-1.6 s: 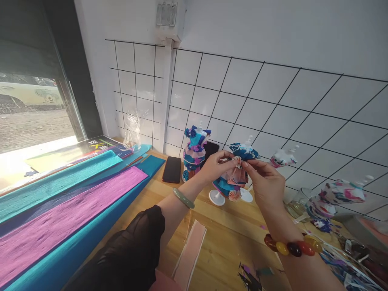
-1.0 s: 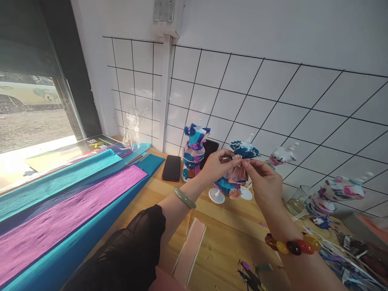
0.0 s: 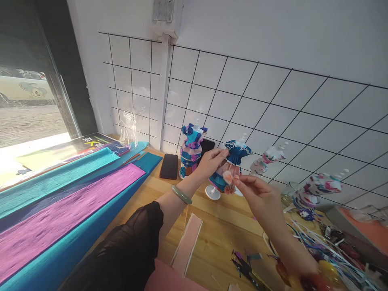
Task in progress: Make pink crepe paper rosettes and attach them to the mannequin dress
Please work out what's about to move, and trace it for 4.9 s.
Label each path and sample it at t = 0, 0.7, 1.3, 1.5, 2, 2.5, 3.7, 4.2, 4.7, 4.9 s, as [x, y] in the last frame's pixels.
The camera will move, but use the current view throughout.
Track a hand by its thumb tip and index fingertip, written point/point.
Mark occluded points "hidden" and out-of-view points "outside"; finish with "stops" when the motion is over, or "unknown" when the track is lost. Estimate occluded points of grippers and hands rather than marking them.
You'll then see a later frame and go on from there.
mini mannequin in blue and pink ruffled dress: [227, 168] [228, 170] [235, 171] [239, 183] [215, 218] [196, 231] [197, 226] [197, 243] stops
pink crepe paper rosette: [229, 177] [214, 262] stops
left hand: [230, 151]/[230, 158] [233, 159]/[229, 157] [240, 158]/[240, 156] [249, 166]/[244, 159] [234, 214]/[233, 192] [206, 223]/[206, 198] [197, 218]/[198, 181] [188, 223]/[199, 169] unknown
right hand: [237, 182]/[235, 182] [248, 169]/[245, 166] [247, 160]/[247, 175] [262, 170]/[257, 188] [247, 211]/[238, 229] [220, 230]/[216, 248] outside outside outside unknown

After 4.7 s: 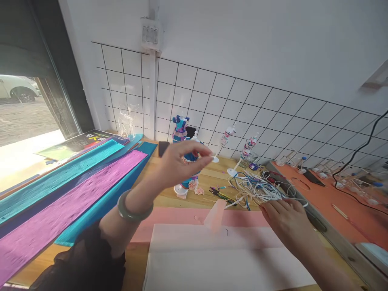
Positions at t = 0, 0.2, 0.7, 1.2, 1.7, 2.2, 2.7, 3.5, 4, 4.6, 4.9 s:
thin roll of double-sided tape: [258, 202] [246, 194] [232, 191] [209, 211] [199, 216] [198, 219] [196, 222] [191, 230] stops
short pale pink crepe paper piece: [215, 215] [213, 215] [202, 212] hidden hidden hidden hidden hidden hidden hidden hidden
left hand: [211, 160]/[213, 158] [230, 186]/[235, 174] [223, 189]/[229, 189] [214, 208]/[221, 216] [202, 212]/[206, 218] [229, 198]/[230, 195] [218, 196]/[220, 199] [222, 195]/[223, 198] [232, 203]/[229, 203] [234, 214]/[229, 203] [234, 216]/[231, 204]
right hand: [266, 208]/[265, 213] [263, 207]/[260, 205] [256, 204]/[245, 201] [272, 197]/[272, 195] [290, 191]/[291, 191] [267, 197]/[266, 194] [260, 202]/[257, 199] [258, 207]/[252, 204] [258, 211]/[254, 209] [255, 216]/[250, 216] [251, 216]/[248, 218]

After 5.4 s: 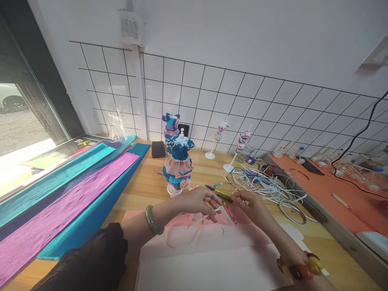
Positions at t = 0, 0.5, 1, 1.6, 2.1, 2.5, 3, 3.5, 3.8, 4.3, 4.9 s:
yellow and black thread snips: [224, 197] [221, 193] [243, 210] [240, 222] [231, 216] [230, 216] [231, 214] [225, 210] [225, 211] [223, 211] [235, 214]
left hand: [220, 217]/[223, 208] [218, 218]/[222, 208] [221, 218]/[222, 214] [224, 211]/[224, 215] [223, 215]/[225, 209] [223, 214]/[225, 203] [222, 216]/[226, 202] [222, 218]/[227, 202] [222, 219]/[227, 204] [221, 219]/[226, 202] [219, 218]/[223, 193]
right hand: [233, 198]/[231, 203] [227, 198]/[224, 198] [246, 211]/[244, 213] [224, 223]/[237, 233] [214, 216]/[228, 225] [219, 216]/[228, 225] [235, 219]/[236, 227] [227, 214]/[227, 220] [226, 213]/[226, 220] [227, 216]/[228, 224] [231, 217]/[228, 211]

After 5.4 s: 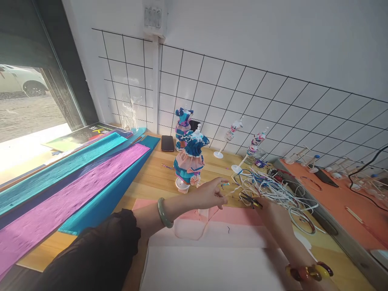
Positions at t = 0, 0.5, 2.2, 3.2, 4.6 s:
left hand: [230, 204]/[231, 183] [237, 196]/[242, 175] [190, 152]/[187, 125] [192, 154]/[194, 131] [192, 151]/[191, 127]
right hand: [253, 204]/[252, 203] [245, 193]/[243, 187] [197, 158]/[195, 160] [195, 153]/[195, 156] [196, 151]/[200, 155]

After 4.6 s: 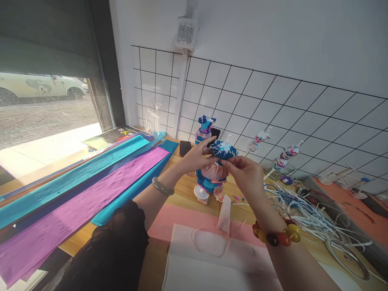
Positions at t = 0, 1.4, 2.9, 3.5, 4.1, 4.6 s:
pink crepe paper rosette: [220, 197] [222, 199] [220, 198] [220, 200] [224, 179] [220, 163]
short pale pink crepe paper piece: [225, 213] [224, 219] [225, 219] [222, 222] [234, 223] [234, 223]
right hand: [223, 160]/[225, 164] [228, 204]/[229, 211] [222, 195]/[227, 202] [221, 201]/[221, 203] [231, 181]/[227, 178] [226, 166]/[225, 163]

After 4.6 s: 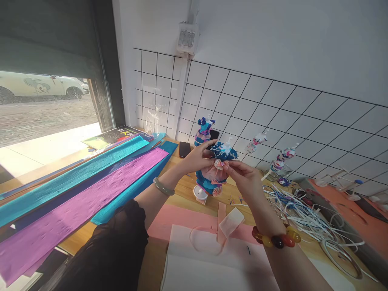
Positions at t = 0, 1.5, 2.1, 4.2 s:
right hand: [225, 167]/[224, 164] [224, 166]/[225, 164] [225, 165]/[225, 163] [240, 201]/[237, 199]

